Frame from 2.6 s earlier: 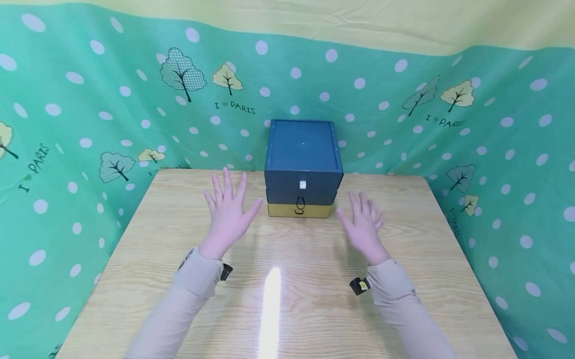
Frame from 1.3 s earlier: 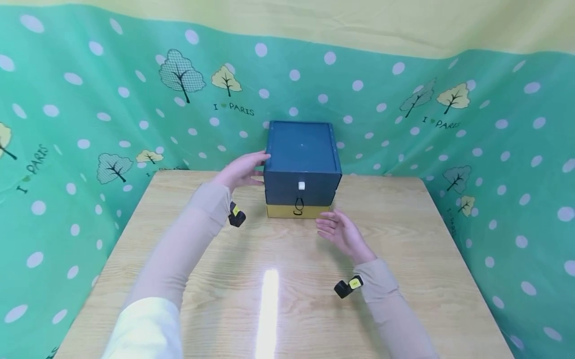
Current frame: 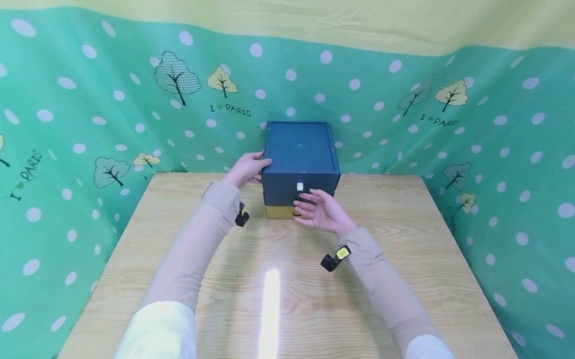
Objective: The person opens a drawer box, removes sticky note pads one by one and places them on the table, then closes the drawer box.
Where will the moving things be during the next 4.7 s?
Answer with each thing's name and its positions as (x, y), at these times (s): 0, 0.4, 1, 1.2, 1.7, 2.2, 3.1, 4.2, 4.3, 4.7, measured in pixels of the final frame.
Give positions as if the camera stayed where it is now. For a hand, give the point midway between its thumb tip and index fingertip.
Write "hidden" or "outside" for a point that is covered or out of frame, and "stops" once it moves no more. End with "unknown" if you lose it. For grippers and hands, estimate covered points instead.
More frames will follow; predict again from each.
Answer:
right hand: (301, 193) (297, 190) (293, 186) (293, 185) (292, 184) (292, 185) (293, 188) (293, 195) stops

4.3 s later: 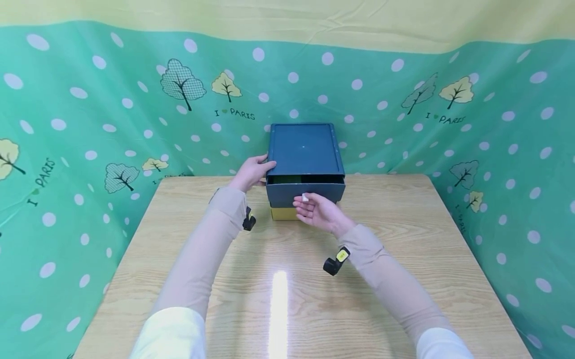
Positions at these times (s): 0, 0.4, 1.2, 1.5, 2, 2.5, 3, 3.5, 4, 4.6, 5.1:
dark blue drawer with white pull tab: (305, 190) (305, 192) (306, 193) (306, 194) (306, 194) (308, 196) (307, 197) (306, 198) stops
right hand: (297, 196) (298, 200) (297, 207) (297, 209) (297, 210) (300, 214) (298, 217) (297, 221) (298, 223) (296, 226) (297, 231)

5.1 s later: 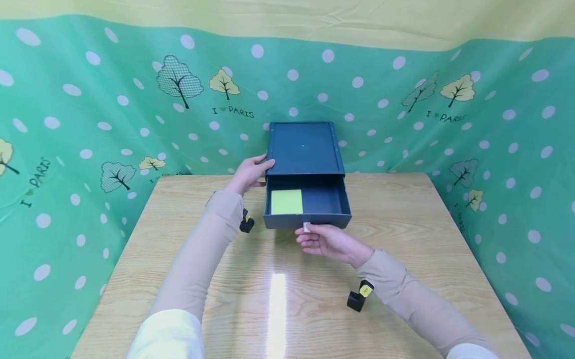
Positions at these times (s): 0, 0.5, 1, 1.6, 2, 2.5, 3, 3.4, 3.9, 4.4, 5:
dark blue drawer with white pull tab: (306, 202) (306, 203) (307, 205) (308, 206) (308, 208) (308, 209) (308, 211) (308, 212) stops
right hand: (296, 231) (295, 234) (297, 239) (299, 242) (299, 246) (298, 249) (298, 255) (299, 258) (299, 260) (300, 261) (302, 273)

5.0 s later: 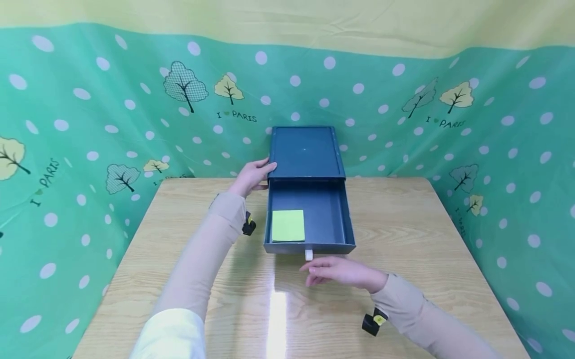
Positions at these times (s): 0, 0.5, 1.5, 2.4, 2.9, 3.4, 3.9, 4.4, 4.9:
right hand: (302, 274) (308, 283) (305, 206) (288, 189) (287, 200) (289, 215) (290, 220) (291, 222) (294, 224)

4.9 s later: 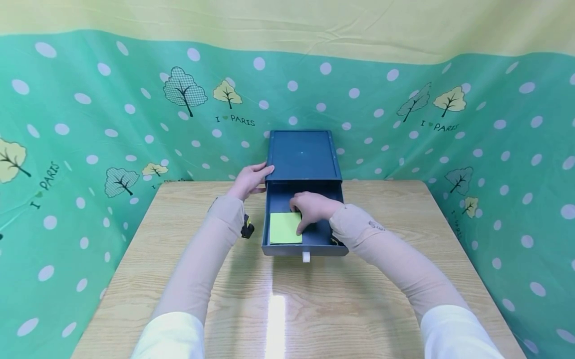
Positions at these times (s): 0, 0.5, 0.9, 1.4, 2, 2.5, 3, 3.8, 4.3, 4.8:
yellow-green sticky note pad: (286, 228) (286, 228) (286, 228) (285, 228) (284, 226) (285, 223) (285, 221) (286, 217) (286, 214) (293, 211)
right hand: (291, 226) (292, 226) (289, 225) (291, 228) (291, 219) (290, 215) (290, 213) (291, 208) (292, 206) (298, 203)

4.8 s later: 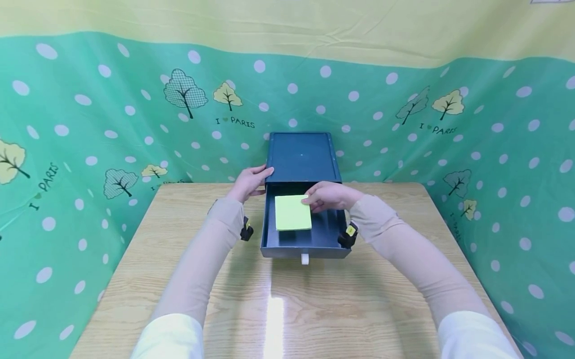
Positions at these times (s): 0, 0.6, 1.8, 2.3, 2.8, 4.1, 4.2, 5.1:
yellow-green sticky note pad: (293, 212) (305, 205) (330, 201) (344, 200) (355, 204) (374, 223) (374, 226) (372, 237)
right hand: (298, 205) (311, 198) (337, 195) (351, 195) (363, 201) (383, 221) (385, 223) (384, 234)

